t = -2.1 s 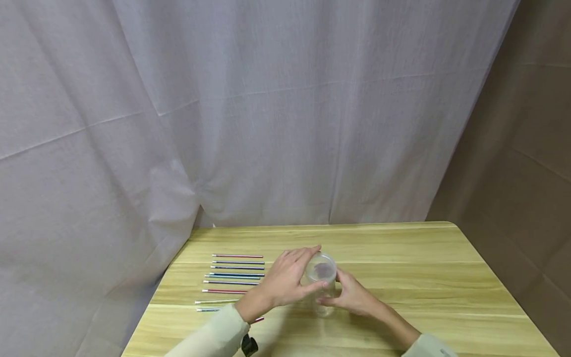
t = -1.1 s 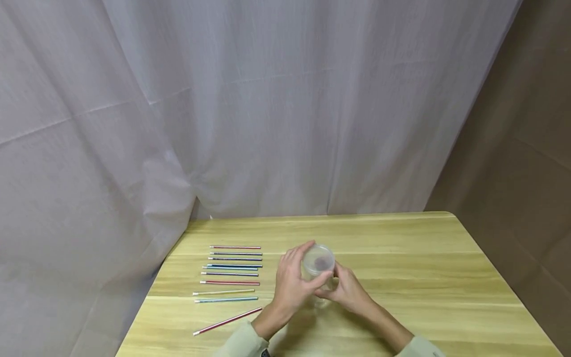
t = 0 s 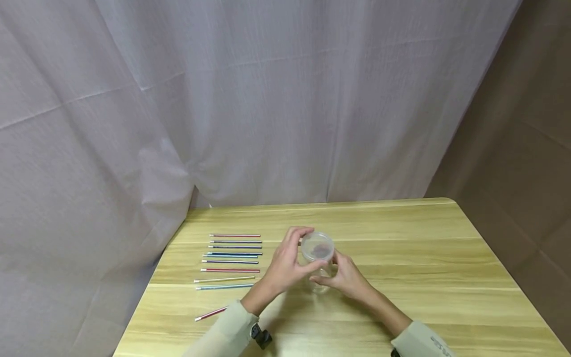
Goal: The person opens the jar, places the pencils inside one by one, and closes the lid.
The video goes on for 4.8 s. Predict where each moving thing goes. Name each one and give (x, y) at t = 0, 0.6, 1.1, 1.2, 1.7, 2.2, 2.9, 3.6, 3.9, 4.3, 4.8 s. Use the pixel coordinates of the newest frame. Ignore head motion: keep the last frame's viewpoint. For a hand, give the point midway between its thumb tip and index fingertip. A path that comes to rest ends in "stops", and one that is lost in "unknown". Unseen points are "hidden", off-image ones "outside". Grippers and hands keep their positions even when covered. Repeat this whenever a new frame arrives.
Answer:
round translucent jar lid: (317, 247) (318, 247) (318, 246) (318, 246) (318, 245) (318, 245) (318, 245) (287, 248) (280, 296) (277, 318) (276, 324)
left hand: (328, 244) (325, 241) (329, 242) (328, 238) (328, 243) (328, 241) (329, 241) (301, 248) (293, 292) (289, 311) (291, 321)

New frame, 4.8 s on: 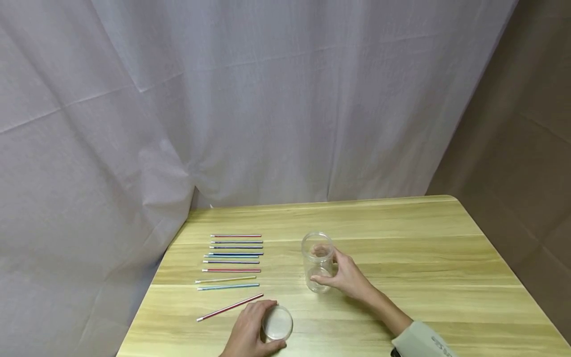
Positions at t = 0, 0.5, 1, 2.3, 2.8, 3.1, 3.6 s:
red pencil: (230, 307) (230, 307) (231, 308) (243, 303) (259, 291) (268, 267) (275, 235)
left hand: (292, 321) (277, 296) (266, 293) (277, 288) (281, 270) (279, 250) (275, 215)

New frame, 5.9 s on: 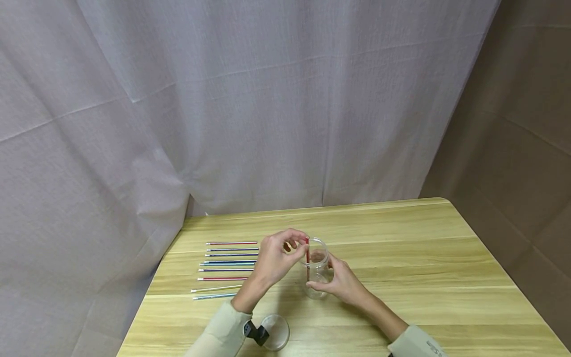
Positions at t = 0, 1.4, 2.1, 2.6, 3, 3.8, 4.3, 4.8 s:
left hand: (317, 241) (280, 246) (264, 272) (259, 282) (259, 286) (261, 288) (263, 288) (266, 281)

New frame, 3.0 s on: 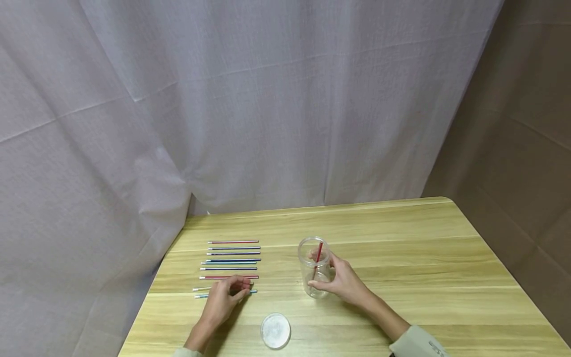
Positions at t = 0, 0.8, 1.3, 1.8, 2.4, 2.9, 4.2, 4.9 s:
teal pencil: (227, 294) (226, 294) (229, 295) (232, 291) (239, 283) (247, 279) (268, 253) (277, 236)
left hand: (260, 285) (262, 287) (265, 287) (267, 280) (270, 271) (275, 263) (276, 230) (277, 213)

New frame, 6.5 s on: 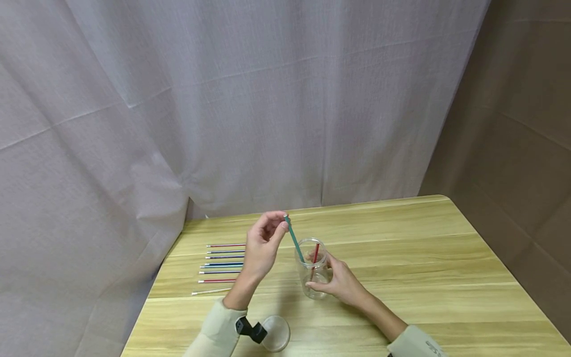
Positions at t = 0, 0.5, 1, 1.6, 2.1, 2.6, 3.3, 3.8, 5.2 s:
teal pencil: (295, 241) (296, 245) (298, 249) (300, 252) (302, 252) (308, 266) stops
left hand: (296, 220) (298, 223) (300, 226) (302, 227) (304, 229) (303, 229) (298, 228) (284, 235) (260, 278)

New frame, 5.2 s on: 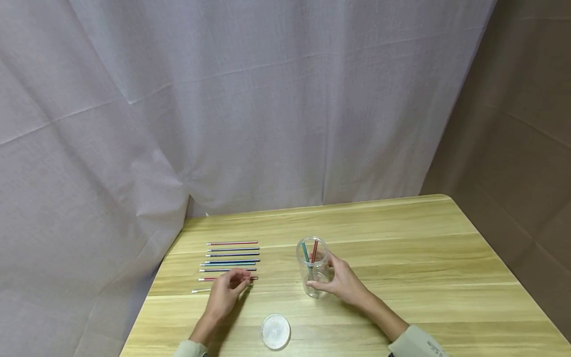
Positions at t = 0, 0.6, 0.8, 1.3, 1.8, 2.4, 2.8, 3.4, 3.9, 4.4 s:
yellow pencil: (222, 289) (222, 289) (222, 289) (225, 288) (233, 287) (246, 285) (258, 280) (269, 266) (280, 255) (285, 243)
left hand: (260, 277) (259, 281) (259, 281) (262, 279) (266, 272) (274, 264) (278, 257) (284, 244) (286, 232) (287, 218)

